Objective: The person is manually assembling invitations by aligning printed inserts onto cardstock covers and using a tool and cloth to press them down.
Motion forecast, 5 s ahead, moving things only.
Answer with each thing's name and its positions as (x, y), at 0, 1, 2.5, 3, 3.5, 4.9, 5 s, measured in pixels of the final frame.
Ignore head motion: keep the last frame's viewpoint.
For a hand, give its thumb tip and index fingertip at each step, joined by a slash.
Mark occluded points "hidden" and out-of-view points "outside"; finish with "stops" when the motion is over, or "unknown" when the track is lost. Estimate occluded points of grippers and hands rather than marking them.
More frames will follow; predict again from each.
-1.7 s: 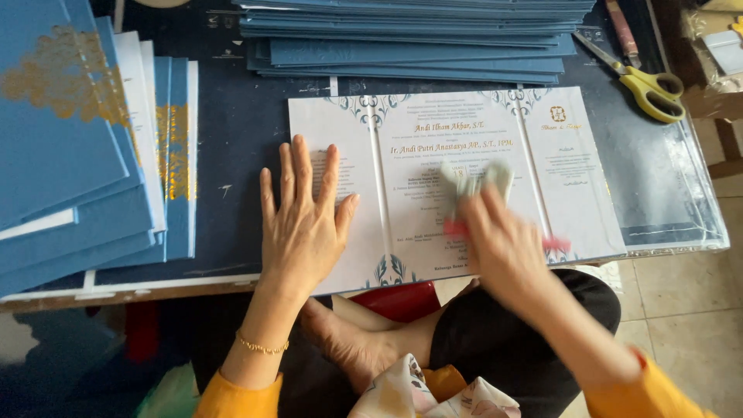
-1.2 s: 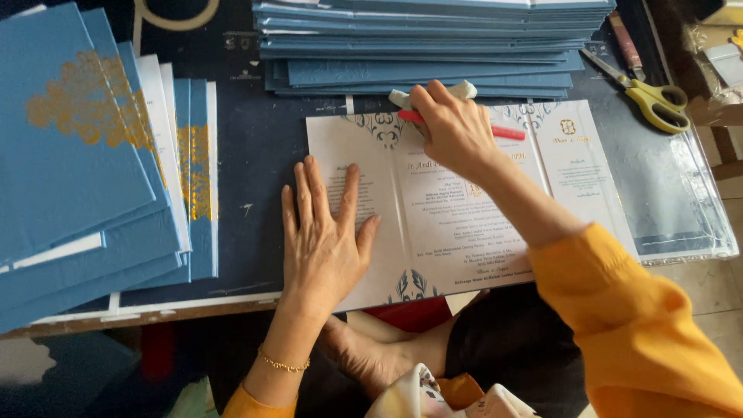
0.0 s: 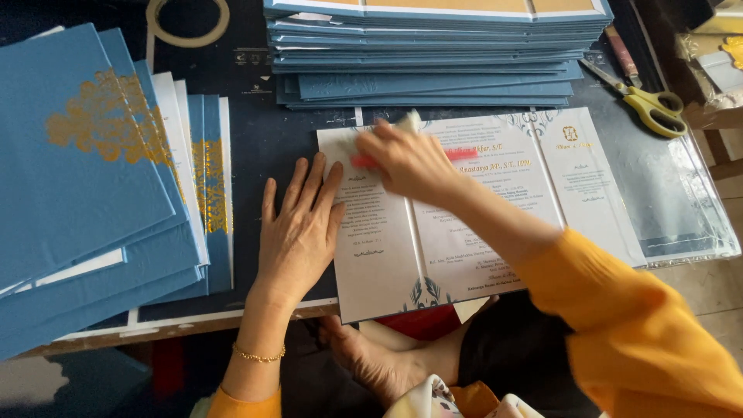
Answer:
pale green cloth: (389, 130) (355, 234) (477, 234) (527, 230) (594, 190) (461, 126) (426, 127)
red pen-like tool: (416, 157) (389, 285) (516, 284) (522, 282) (615, 241) (460, 166) (424, 164)
left hand: (340, 206)/(341, 167) (312, 175)/(337, 147) unknown
right hand: (369, 158)/(362, 153) (346, 277)/(339, 270) (469, 240)/(477, 247) (500, 249)/(507, 242) (583, 209)/(594, 202) (431, 152)/(431, 126) (391, 155)/(391, 128)

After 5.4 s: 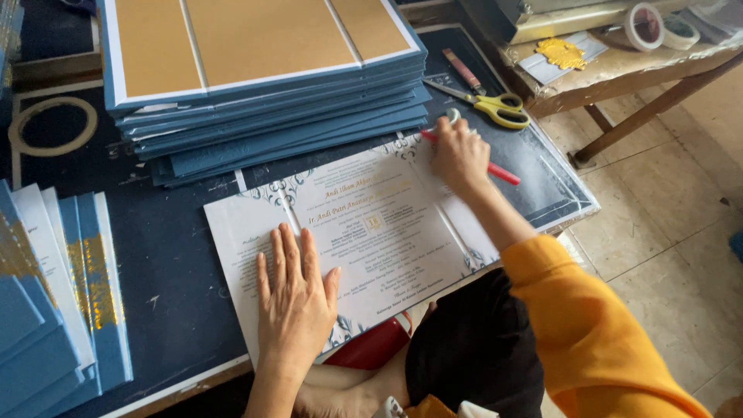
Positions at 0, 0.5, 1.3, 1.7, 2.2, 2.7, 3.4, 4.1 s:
pale green cloth: (457, 125) (517, 211) (507, 167) (517, 149) (530, 152) (520, 146) stops
red pen-like tool: (470, 158) (551, 264) (526, 150) (543, 129) (573, 107) (511, 185) (475, 303) (457, 327)
left hand: (339, 272)/(306, 228) (324, 269)/(305, 229) (428, 297)/(399, 238) (432, 297)/(399, 238) (434, 293)/(400, 236) (433, 290)/(398, 235) (432, 285)/(396, 232) (262, 283)/(228, 251)
right hand: (430, 143)/(437, 135) (515, 242)/(520, 231) (527, 165)/(524, 153) (535, 141)/(544, 130) (580, 118)/(560, 128) (523, 198)/(500, 171) (460, 276)/(451, 258) (435, 298)/(421, 277)

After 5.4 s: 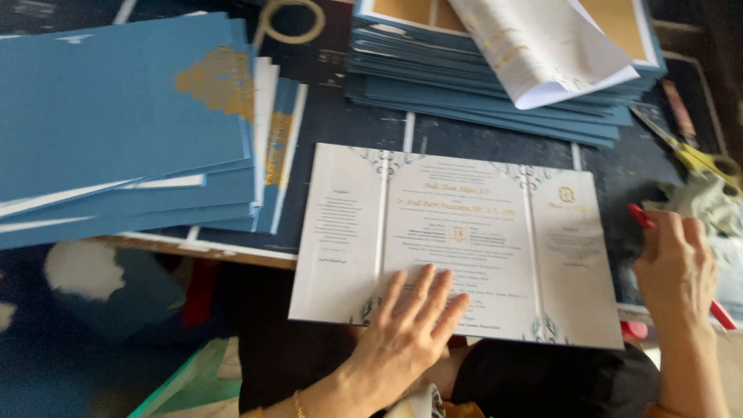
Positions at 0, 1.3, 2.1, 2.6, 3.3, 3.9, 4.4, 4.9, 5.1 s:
red pen-like tool: (681, 267) (628, 237) (636, 231) (638, 231) (637, 240) (670, 314) (581, 308) (588, 300) (589, 294)
assembled blue-backed invitation: (457, 242) (273, 73) (264, 94) (257, 109) stops
blue cover with brown panels: (493, 26) (493, 26) (493, 26) outside outside (485, 241) (501, 226) (502, 219) (498, 226)
white printed insert sheet: (546, 46) (546, 46) (546, 46) (546, 46) (676, 57) (570, 120) (570, 120) (640, 107) (654, 67)
left hand: (440, 324)/(455, 288) (273, 116)/(291, 98) (477, 79)/(493, 44) (465, 51)/(465, 51) (616, 28)/(591, 34) (433, 316)/(442, 302) (495, 267)/(498, 247) (560, 120)/(576, 108) (562, 61)/(584, 46)
right hand: (651, 237)/(647, 214) (593, 211)/(602, 192) (604, 196)/(609, 195) (601, 198)/(610, 197) (613, 212)/(619, 212) (643, 275)/(641, 262) (539, 275)/(542, 259) (551, 280)/(554, 261) (552, 270)/(552, 252)

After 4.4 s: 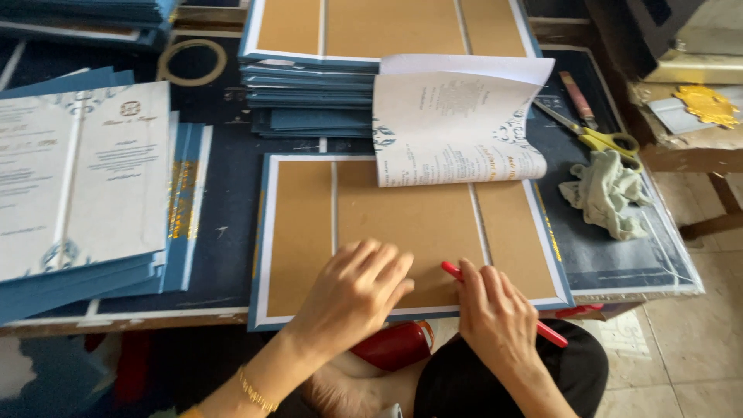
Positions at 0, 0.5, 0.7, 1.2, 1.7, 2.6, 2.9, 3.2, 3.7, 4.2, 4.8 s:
red pen-like tool: (504, 304) (507, 295) (509, 288) (525, 245) (556, 244) (598, 244) (590, 256) (598, 255) (592, 248) (599, 245) (602, 245)
blue cover with brown panels: (409, 238) (414, 229) (414, 236) (392, 312) stops
white printed insert sheet: (459, 124) (509, 103) (484, 70) (475, 112) (596, 292) (400, 189) (410, 209) (415, 208) (416, 214) (423, 213) (425, 216)
left hand: (410, 281)/(409, 259) (438, 126)/(449, 113) (386, 79)/(408, 61) (342, 166)/(359, 141) (536, 348)/(554, 307) (240, 262)/(234, 264) (253, 270)/(244, 272) (253, 273)/(247, 277) (258, 282)/(253, 284) (264, 281)/(255, 286) (266, 288)/(256, 292)
right hand: (461, 278)/(462, 261) (470, 282)/(471, 261) (473, 270)/(470, 252) (500, 220)/(501, 220) (484, 272)/(493, 278) (591, 251)/(599, 266) (573, 264)/(584, 277) (573, 264)/(583, 273) (571, 261)/(577, 262) (576, 254)/(582, 249) (577, 255)/(581, 253)

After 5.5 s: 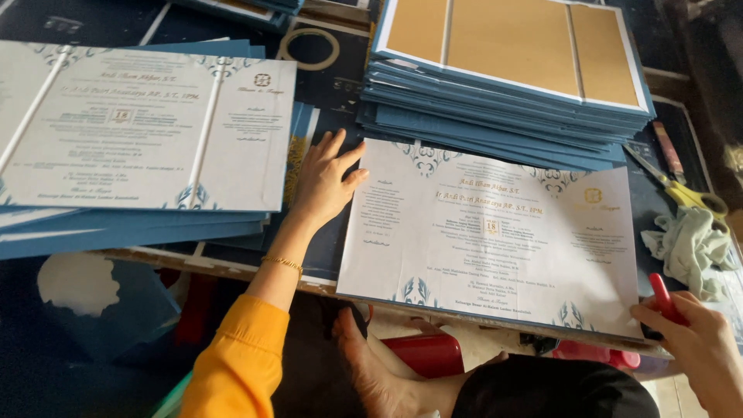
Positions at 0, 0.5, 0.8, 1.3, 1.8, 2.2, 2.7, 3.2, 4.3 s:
red pen-like tool: (665, 302) (661, 303) (659, 305) (643, 313) (648, 325) (670, 374) (653, 375) (628, 390) (696, 355)
white printed insert sheet: (491, 235) (467, 238) (452, 238) (477, 233) (459, 233) (465, 234) (466, 240) (460, 246) (482, 238)
left hand: (364, 173)/(364, 146) (349, 177)/(354, 151) (346, 177)/(350, 150) (477, 266)/(501, 211) (594, 236)/(649, 173) (602, 228)/(611, 196) (603, 264)/(607, 223) (620, 257)/(621, 211) (405, 176)/(395, 143)
right hand: (637, 307)/(639, 309) (631, 315)/(639, 315) (628, 313)/(632, 314) (614, 320)/(635, 325) (610, 316)/(625, 322) (632, 328)/(641, 330) (628, 346)/(648, 389) (605, 348)/(605, 368) (638, 306)/(660, 326)

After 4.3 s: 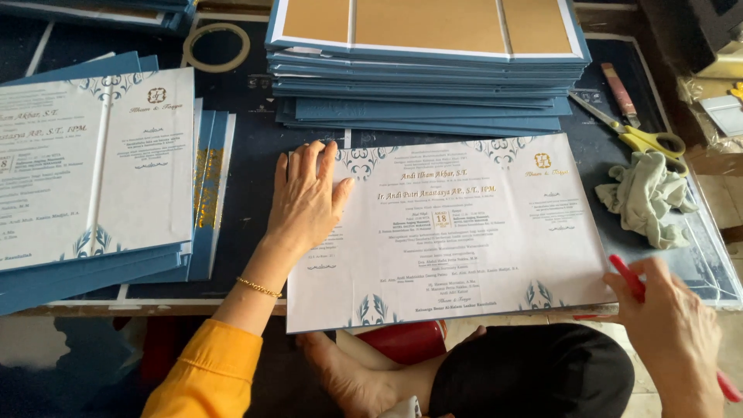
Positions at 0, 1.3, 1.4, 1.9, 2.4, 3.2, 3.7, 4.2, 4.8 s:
red pen-like tool: (668, 319) (654, 331) (664, 331) (648, 354) (515, 191) (525, 261) (534, 323) (374, 200) (375, 219)
left hand: (348, 180)/(332, 145) (497, 322)/(510, 276) (498, 324)/(510, 277) (512, 348)/(506, 272) (494, 305)/(509, 274) (481, 308)/(502, 278) (335, 245)/(314, 201) (328, 246)/(308, 207) (328, 244)/(306, 204)
right hand: (607, 276)/(631, 292) (613, 311)/(628, 309) (626, 307)/(627, 320) (624, 320)/(617, 296) (504, 153)/(510, 162) (514, 207)/(521, 221) (518, 271)/(525, 275) (369, 168)/(371, 154) (368, 183)/(370, 177)

